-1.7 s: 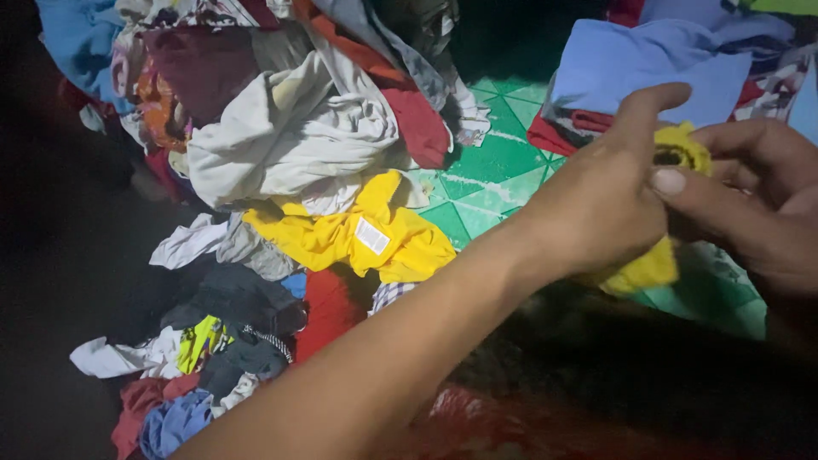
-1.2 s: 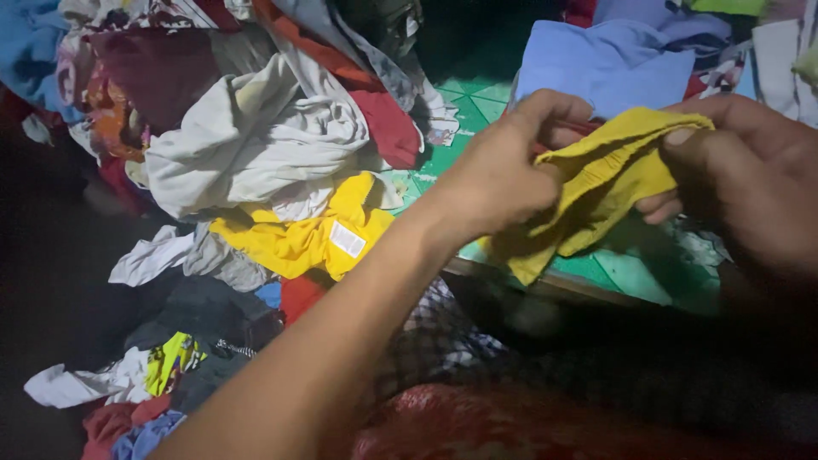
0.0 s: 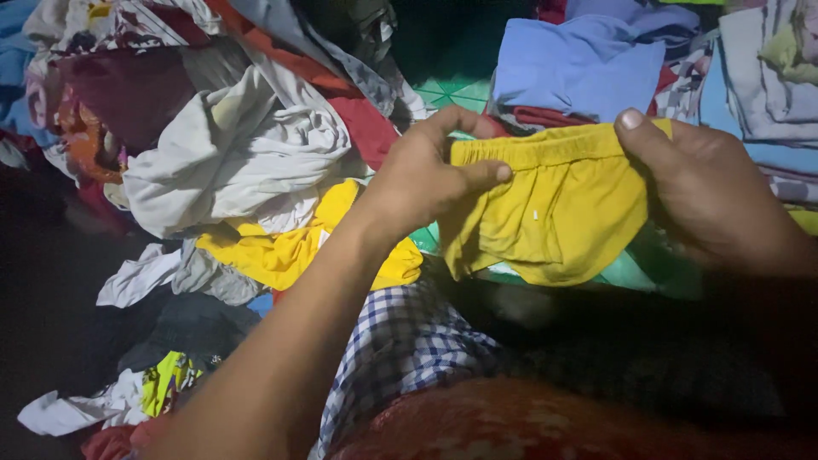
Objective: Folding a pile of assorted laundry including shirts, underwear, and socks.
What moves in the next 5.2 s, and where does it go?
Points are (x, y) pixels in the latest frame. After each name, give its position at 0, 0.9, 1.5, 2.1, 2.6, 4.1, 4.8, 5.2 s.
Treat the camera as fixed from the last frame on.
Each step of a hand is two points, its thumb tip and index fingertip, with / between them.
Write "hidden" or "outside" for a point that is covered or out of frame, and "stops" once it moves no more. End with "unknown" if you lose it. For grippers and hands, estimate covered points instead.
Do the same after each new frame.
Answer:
small yellow shorts: (550, 202) (555, 156) (510, 212) (547, 110) (511, 192) (559, 227) (563, 224) (496, 219)
left hand: (505, 173)/(488, 143) (559, 106)/(546, 95) (602, 146)/(582, 106) (434, 205)/(503, 229) (398, 173)/(405, 169) (463, 171)/(444, 169) (456, 208)/(427, 190) (451, 234)/(429, 218)
right hand: (628, 120)/(595, 148) (583, 135)/(558, 109) (596, 112)/(555, 131) (639, 20)/(569, 42) (653, 153)/(614, 168) (659, 239)/(669, 261) (654, 214)/(660, 244) (536, 162)/(521, 174)

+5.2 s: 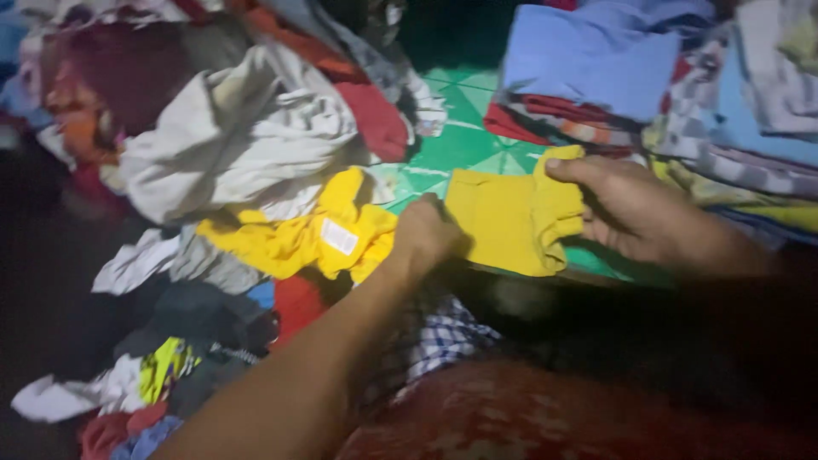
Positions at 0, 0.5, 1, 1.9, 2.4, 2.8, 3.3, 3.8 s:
small yellow shorts: (514, 220) (456, 219) (483, 201) (573, 188) stops
white baby pants with faint print: (299, 134) (299, 134) (300, 140) (336, 185) (411, 215) (428, 229) (409, 220) (436, 232)
left hand: (459, 233)/(437, 216) (406, 228)/(402, 217) (315, 179)/(296, 150) (441, 216)/(416, 205) (459, 249)/(458, 244) (375, 255)/(374, 274) (378, 268)/(383, 243) (418, 287)/(428, 262)
right hand: (554, 163)/(537, 175) (465, 190)/(467, 193) (465, 252)/(484, 190) (468, 175)/(469, 195) (462, 224)/(453, 232) (500, 214)/(493, 206) (441, 299)/(440, 276) (509, 296)/(514, 275)

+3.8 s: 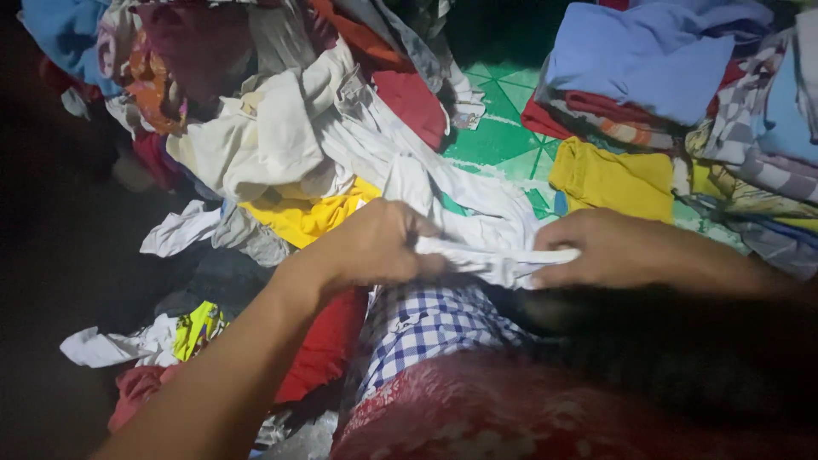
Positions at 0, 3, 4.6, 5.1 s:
white baby pants with faint print: (460, 217) (635, 87) (549, 264) (651, 214)
left hand: (439, 268)/(451, 245) (496, 6)/(467, 41) (708, 199)/(763, 143) (579, 202)/(589, 141)

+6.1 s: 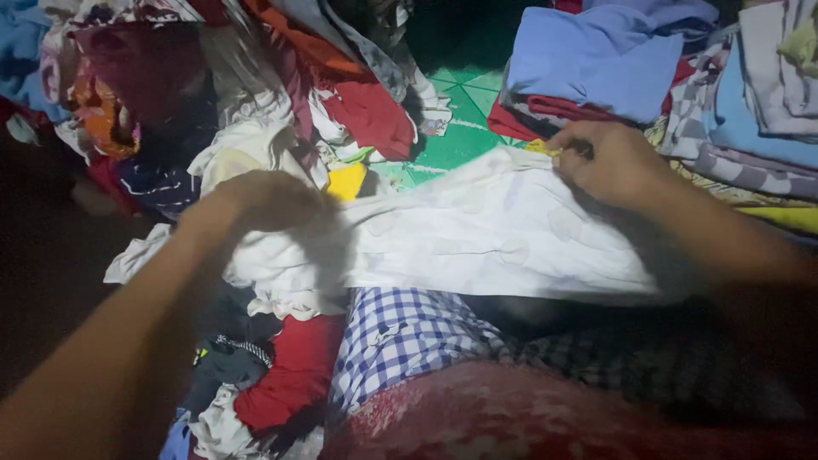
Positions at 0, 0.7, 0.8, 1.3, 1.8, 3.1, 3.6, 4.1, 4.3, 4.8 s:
white baby pants with faint print: (479, 236) (532, 226) (537, 225) (570, 192) (671, 132) outside outside (745, 140) (734, 169) (610, 224)
left hand: (319, 217)/(318, 211) (451, 204)/(426, 191) (478, 207)/(441, 204) (615, 70)/(641, 136) (646, 41)/(614, 69) outside outside (714, 105)/(574, 81) (726, 136)/(595, 71) (655, 137)/(608, 159)
right hand: (556, 166)/(554, 153) (502, 301)/(503, 319) (498, 298)/(497, 320) (653, 193)/(567, 197) (803, 90)/(747, 135) unknown

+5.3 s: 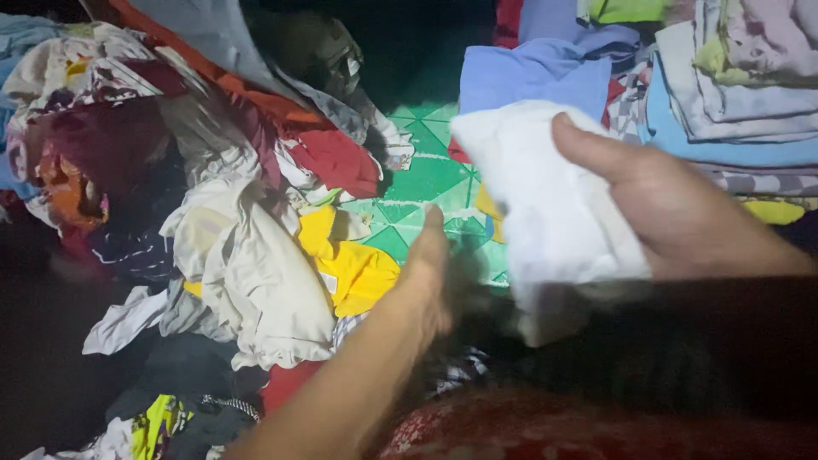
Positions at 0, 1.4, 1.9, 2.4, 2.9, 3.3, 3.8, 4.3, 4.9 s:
white baby pants with faint print: (556, 211) (530, 219) (538, 183) (534, 194) (535, 192) (515, 200) stops
cream garment with yellow patches: (249, 271) (249, 271) (249, 271) (249, 271) (249, 271) (249, 271) (227, 278) (219, 283) (280, 322)
left hand: (431, 204)/(461, 234) (484, 184)/(523, 188) (496, 188)/(491, 166) (492, 189)/(473, 181) (478, 199)/(460, 170) (362, 228)/(347, 200) (254, 243)/(216, 239) (279, 224)/(263, 222) (432, 219)/(433, 207)
right hand: (557, 131)/(508, 159) (571, 209)/(543, 229) (568, 206)/(561, 207) (576, 215)/(568, 222) (580, 202)/(582, 186) (465, 254)/(472, 205) (486, 246)/(489, 201) (477, 253)/(483, 201) (440, 189)/(425, 225)

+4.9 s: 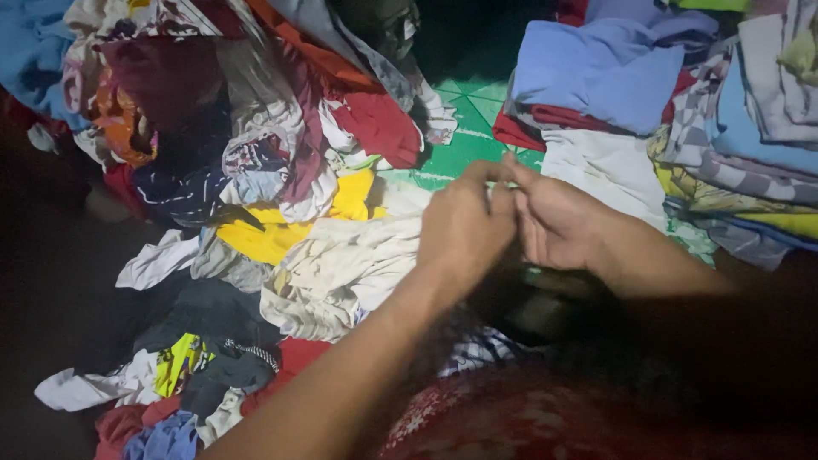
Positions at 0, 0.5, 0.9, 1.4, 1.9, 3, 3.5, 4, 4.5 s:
cream garment with yellow patches: (358, 262) (414, 238) (475, 215) (495, 203) (457, 220) (471, 204) (433, 210) (432, 220) (450, 229)
left hand: (501, 185)/(500, 173) (501, 244)/(499, 219) (436, 200)/(403, 174) (416, 173)/(431, 182) (472, 111)/(478, 110) (289, 195)/(288, 209) (282, 127)/(306, 138) (344, 182)/(350, 189) (292, 92)/(309, 115)
right hand: (507, 156)/(484, 193) (556, 135)/(526, 150) (602, 86)/(550, 103) (645, 5)/(597, 22) (474, 148)/(464, 127) (715, 45)/(634, 50) (585, 124)/(564, 137) (528, 225)/(520, 223) (639, 220)/(597, 201)

